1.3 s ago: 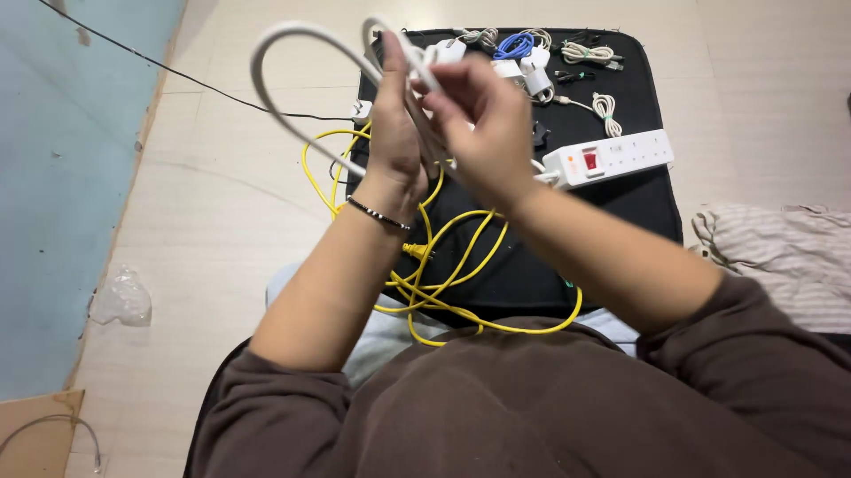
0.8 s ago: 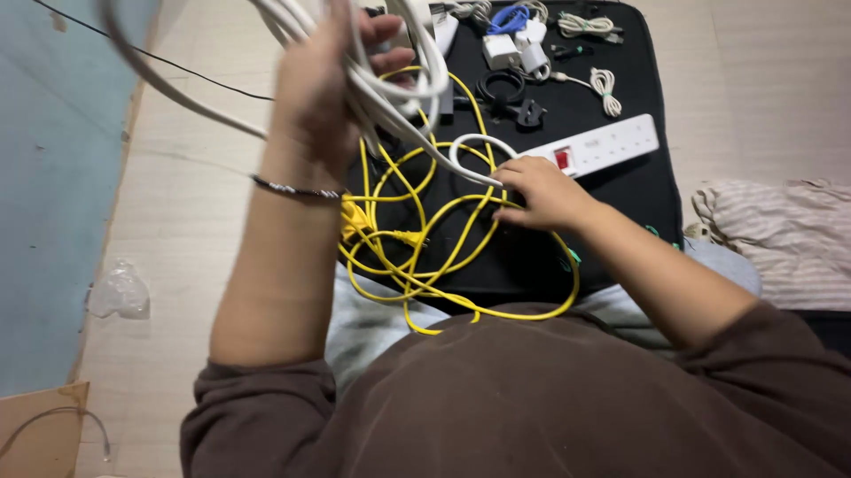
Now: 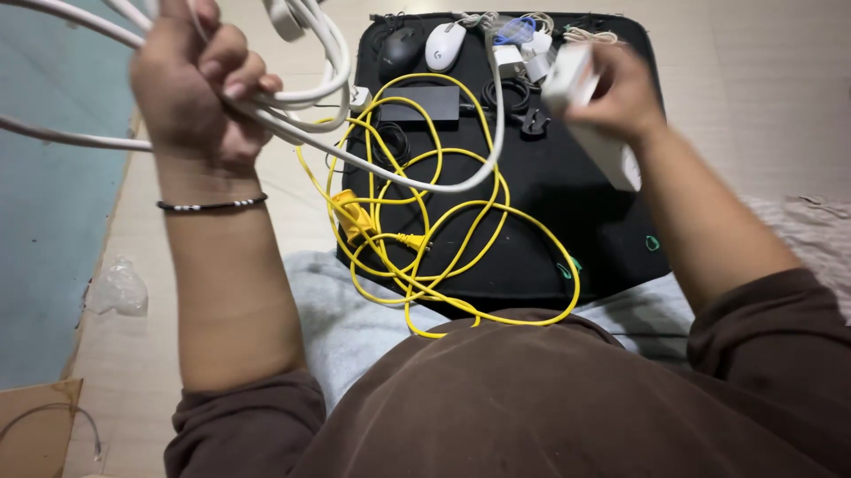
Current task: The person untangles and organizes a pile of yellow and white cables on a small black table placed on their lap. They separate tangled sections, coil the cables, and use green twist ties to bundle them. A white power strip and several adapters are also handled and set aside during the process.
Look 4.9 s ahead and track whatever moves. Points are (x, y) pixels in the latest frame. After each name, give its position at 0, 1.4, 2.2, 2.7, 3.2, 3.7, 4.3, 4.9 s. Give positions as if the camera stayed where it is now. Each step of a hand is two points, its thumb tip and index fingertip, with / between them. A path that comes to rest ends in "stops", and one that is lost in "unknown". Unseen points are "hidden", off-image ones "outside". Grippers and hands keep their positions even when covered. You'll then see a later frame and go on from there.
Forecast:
white power strip with cord: (594, 117) (503, 172) (547, 150) (569, 139) (553, 176) (533, 204) (495, 209) (500, 213)
left hand: outside/(201, 24) (211, 16)/(251, 51) (472, 122)/(478, 150) (425, 121)/(435, 148) (500, 142)/(488, 175) (511, 98)/(533, 132) (496, 173)/(517, 157) (443, 94)/(448, 91)
right hand: (568, 113)/(576, 51) (560, 146)/(576, 180) (498, 168)/(493, 164) (534, 166)/(537, 165) (542, 89)/(539, 95) (526, 108)/(525, 102) (526, 172)/(491, 92) (502, 121)/(491, 102)

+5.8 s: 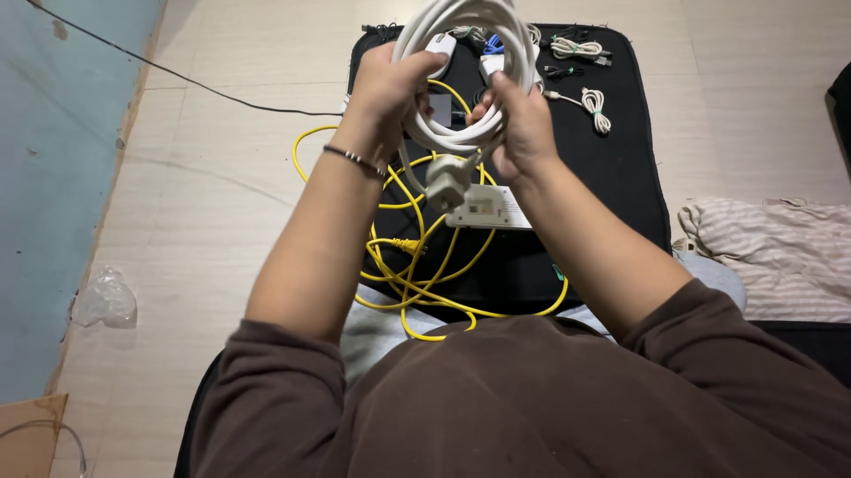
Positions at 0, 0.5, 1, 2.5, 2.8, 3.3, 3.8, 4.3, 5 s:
white power strip with cord: (503, 208) (507, 215) (512, 220) (412, 46) (401, 67) (401, 151) (408, 155) (408, 162) (399, 162)
left hand: (443, 58)/(435, 64) (464, 65)/(452, 67) (454, 142)/(471, 168) (432, 72)/(456, 65) (420, 95)/(446, 84) (493, 171)/(480, 93) (496, 162)/(495, 149) stops
right hand: (500, 75)/(501, 77) (503, 91)/(502, 94) (513, 78)/(514, 86) (526, 143)/(536, 102) (531, 147)/(518, 127) (511, 153)/(502, 143) (533, 154)/(527, 134) (619, 155)/(633, 125) (634, 242)/(632, 236)

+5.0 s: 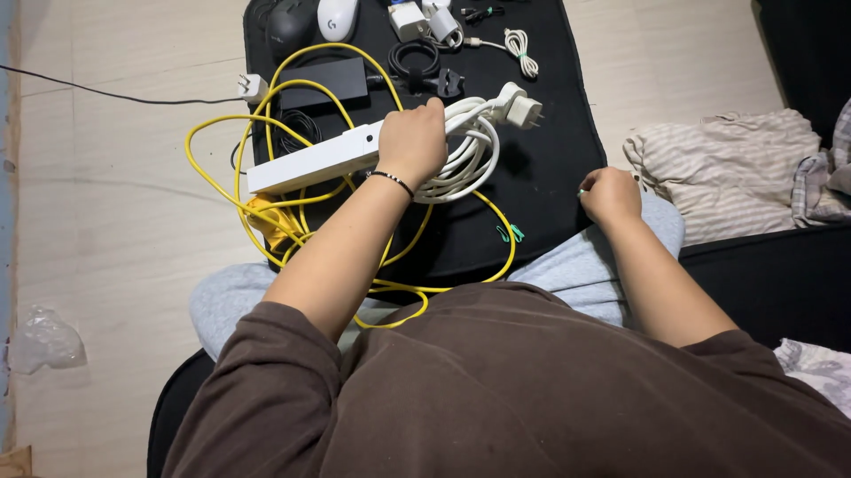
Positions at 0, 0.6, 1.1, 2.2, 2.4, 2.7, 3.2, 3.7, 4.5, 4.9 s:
green twist tie: (582, 194) (481, 119) (462, 112) (497, 168) (502, 120) (484, 156) (464, 197) (479, 94) (473, 105) (471, 108)
left hand: (434, 137)/(432, 125) (448, 149)/(446, 134) (455, 151)/(454, 126) (452, 146)/(453, 138) (454, 144)/(455, 137) (449, 135)/(452, 126) (445, 129)/(445, 121) (455, 147)/(463, 112) (456, 153)/(478, 113) (456, 152)/(478, 113)
right hand: (585, 195)/(582, 189) (495, 122)/(494, 120) (471, 119)/(471, 116) (512, 150)/(511, 153) (513, 109)/(512, 117) (527, 158)/(528, 158) (469, 205)/(475, 196) (487, 110)/(490, 101) (485, 115)/(480, 95) (486, 116)/(482, 95)

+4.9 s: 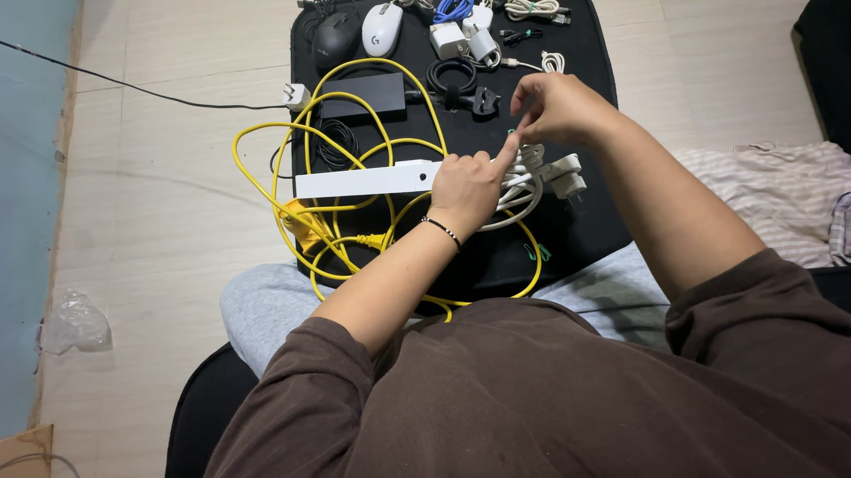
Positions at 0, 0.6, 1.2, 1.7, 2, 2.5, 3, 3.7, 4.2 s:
white power strip with cord: (375, 181) (376, 181) (378, 185) (373, 185) (374, 186) (377, 171) (380, 170) (385, 148) (371, 139)
green twist tie: (512, 131) (518, 136) (510, 134) (508, 158) (506, 171) (518, 161) (530, 163) (536, 152) hidden
left hand: (489, 171)/(514, 134) (496, 170)/(515, 147) (498, 173)/(514, 149) (488, 175)/(490, 164) (489, 180)/(492, 162) (502, 191)/(504, 179) (507, 173)/(511, 159) (505, 174)/(516, 161) (485, 165)/(495, 114)
right hand: (522, 137)/(520, 116) (531, 127)/(532, 105) (512, 126)/(503, 106) (531, 199)/(522, 133) (512, 194)/(504, 160) (512, 194)/(491, 159) (521, 193)/(500, 161) (519, 176)/(505, 156) (512, 161)/(501, 132)

